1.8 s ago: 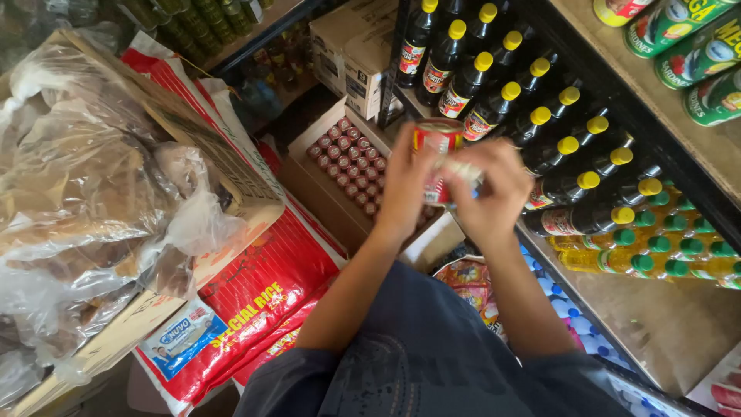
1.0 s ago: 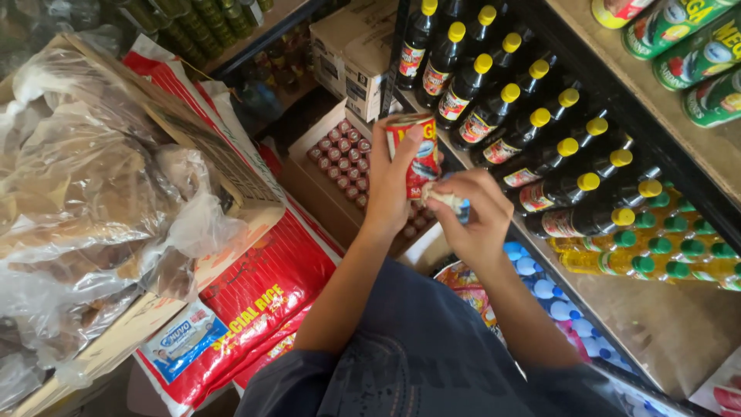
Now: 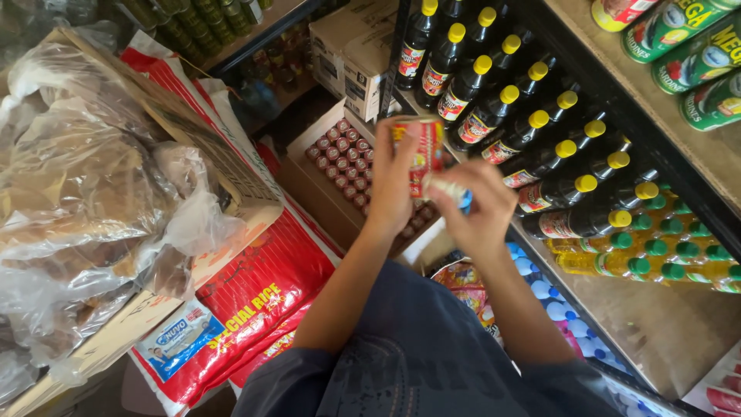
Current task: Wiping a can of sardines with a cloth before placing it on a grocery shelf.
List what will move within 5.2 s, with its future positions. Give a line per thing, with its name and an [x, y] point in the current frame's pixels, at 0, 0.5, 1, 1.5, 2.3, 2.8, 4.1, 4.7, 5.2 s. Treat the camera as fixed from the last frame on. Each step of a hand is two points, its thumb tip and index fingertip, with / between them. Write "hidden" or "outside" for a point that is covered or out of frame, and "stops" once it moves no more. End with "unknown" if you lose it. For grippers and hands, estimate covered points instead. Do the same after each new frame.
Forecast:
red Mega sardine can: [420, 158] [423, 163] [425, 158] [435, 162] [425, 151] [418, 150] [451, 180] [434, 164] [433, 165]
small white and blue cloth: [448, 190] [450, 195] [450, 186] [461, 176] [450, 192] [447, 198] [486, 123] [467, 159] [454, 185]
left hand: [416, 127]/[421, 120] [420, 129]/[423, 123] [418, 124]/[425, 118] [437, 134]/[437, 126] [423, 123]/[425, 118] [413, 120]/[416, 113] [482, 191]/[461, 146] [461, 166]/[440, 138] [462, 170]/[440, 142]
right hand: [425, 189]/[440, 177] [427, 193]/[441, 181] [430, 180]/[442, 170] [439, 175]/[452, 167] [430, 190]/[443, 180] [424, 194]/[436, 183] [478, 120]/[488, 112] [462, 158]/[464, 151] [442, 184]/[441, 177]

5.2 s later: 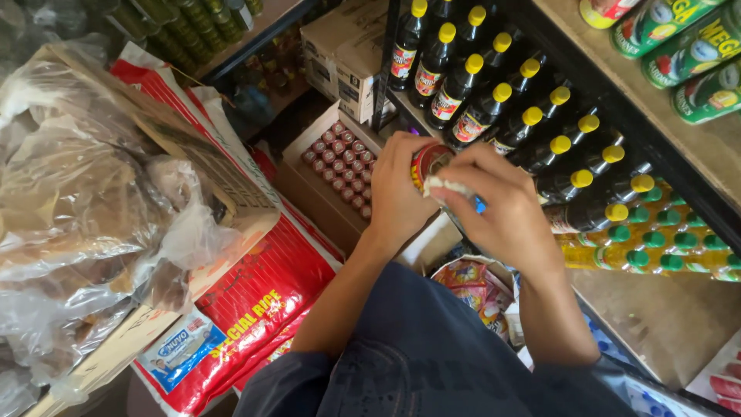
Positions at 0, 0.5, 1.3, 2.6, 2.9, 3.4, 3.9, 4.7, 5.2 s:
small white and blue cloth: [448, 188] [458, 153] [455, 169] [456, 171] [434, 179] [451, 188] [437, 189] [435, 181] [445, 168]
right hand: [437, 187]/[436, 180] [443, 148]/[446, 145] [450, 164]/[448, 159] [439, 166]/[433, 160] [442, 175]/[431, 176] [435, 184]/[426, 181] [427, 180]/[417, 183] [440, 173]/[428, 173] [447, 163]/[435, 161]

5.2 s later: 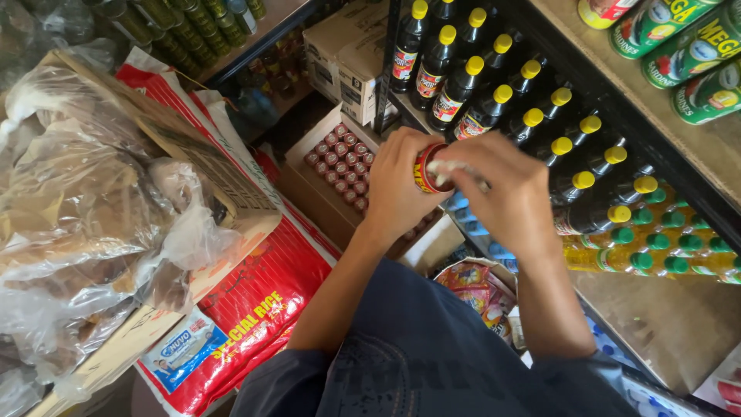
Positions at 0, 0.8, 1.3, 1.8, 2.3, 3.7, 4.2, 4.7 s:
red Mega sardine can: [430, 169] [405, 154] [409, 152] [410, 148] [408, 152] [407, 151] [413, 157] [407, 151]
small white and blue cloth: [447, 169] [427, 157] [419, 170] [421, 161] [428, 157] [417, 180] [426, 160] [411, 182]
left hand: [462, 173]/[440, 143] [392, 136]/[417, 142] [392, 130]/[421, 140] [401, 132]/[425, 143] [393, 124]/[421, 134] [388, 121]/[419, 133] [396, 137]/[425, 146] [389, 128]/[425, 139]
right hand: [449, 164]/[437, 162] [436, 161]/[427, 160] [428, 176]/[420, 180] [420, 168]/[417, 170] [439, 157]/[427, 163] [420, 178]/[445, 207] [428, 160]/[450, 198] [412, 180]/[443, 212]

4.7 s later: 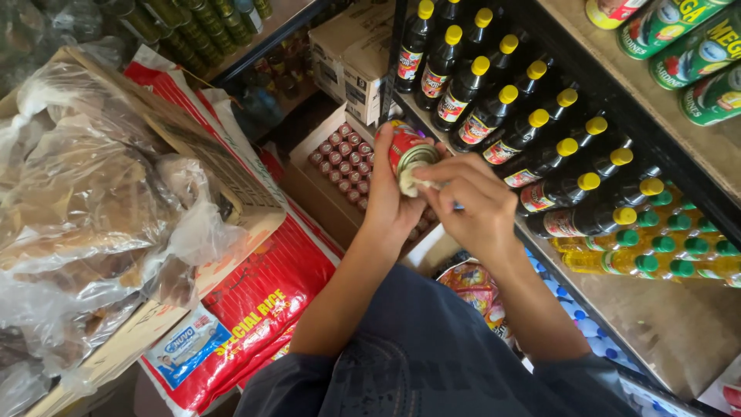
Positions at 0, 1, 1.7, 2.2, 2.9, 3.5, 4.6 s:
small white and blue cloth: [415, 182] [415, 173] [426, 169] [412, 186] [419, 182] [420, 172] [408, 211]
left hand: [393, 128]/[428, 139] [396, 134]/[429, 143] [391, 126]/[427, 137] [397, 125]/[438, 137] [385, 122]/[422, 133] [395, 124]/[428, 136] [380, 144]/[425, 148]
right hand: [415, 179]/[446, 212] [416, 171]/[446, 207] [431, 168]/[459, 206] [414, 181]/[444, 219] [428, 181]/[450, 214] [424, 169]/[456, 206] [410, 210]/[446, 234]

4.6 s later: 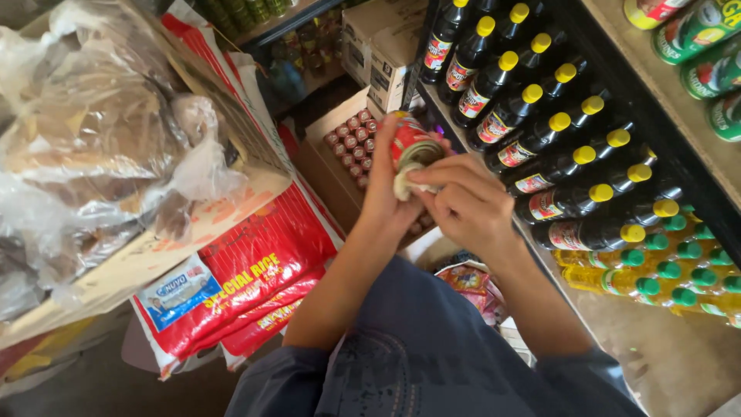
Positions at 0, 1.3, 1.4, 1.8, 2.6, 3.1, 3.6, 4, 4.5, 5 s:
red Mega sardine can: [413, 142] [474, 194] [474, 188] [503, 220] [510, 218] [505, 221] [482, 215] [492, 223] [487, 219] [484, 205]
small white and blue cloth: [408, 183] [482, 245] [488, 255] [537, 199] [531, 196] [521, 187] [504, 190] [513, 198] [506, 216] [490, 229]
left hand: [391, 122]/[435, 134] [468, 174]/[492, 184] [473, 168]/[488, 170] [495, 186]/[509, 185] [499, 191]/[512, 178] [501, 193]/[516, 181] [474, 186]/[488, 183] [490, 199]/[505, 193] [477, 189]/[499, 185] [482, 182]/[492, 165]
right hand: [410, 181]/[442, 212] [494, 247]/[505, 271] [493, 251]/[497, 264] [545, 194]/[537, 190] [525, 188]/[528, 185] [517, 186]/[519, 183] [510, 195]/[510, 198] [505, 197]/[513, 193] [503, 214]/[505, 210] [492, 230]/[495, 227]

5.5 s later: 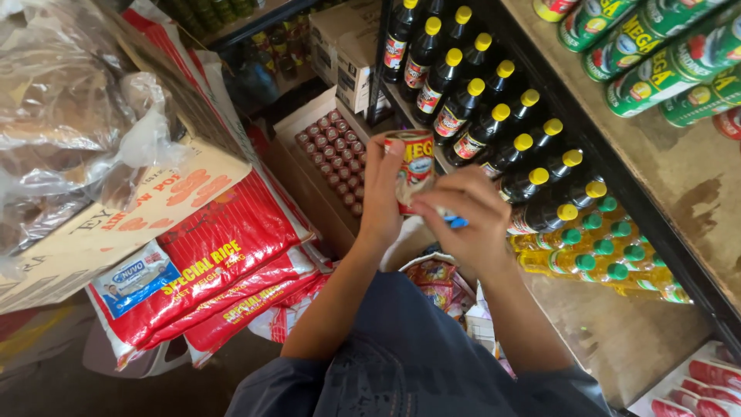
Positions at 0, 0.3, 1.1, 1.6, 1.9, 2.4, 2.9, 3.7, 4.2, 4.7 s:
red Mega sardine can: [413, 170] [419, 181] [428, 166] [436, 167] [420, 148] [481, 208] [495, 263] [468, 233] [453, 227] [448, 212]
small white and blue cloth: [417, 197] [432, 160] [440, 146] [455, 145] [420, 177] [488, 225] [522, 280] [487, 248] [462, 245] [465, 221]
left hand: [399, 145]/[410, 137] [408, 147]/[427, 143] [421, 133]/[434, 134] [428, 136]/[417, 129] [417, 124]/[427, 118] [480, 180]/[487, 180] [498, 231]/[493, 221] [481, 250]/[469, 217] [459, 236]/[449, 209] [455, 226]/[455, 194]
right hand: [411, 201]/[416, 200] [425, 160]/[426, 156] [435, 145]/[436, 143] [451, 135]/[449, 133] [414, 184]/[419, 181] [485, 230]/[484, 226] [513, 281]/[513, 273] [484, 248]/[484, 232] [462, 253]/[464, 234] [463, 228]/[464, 215]

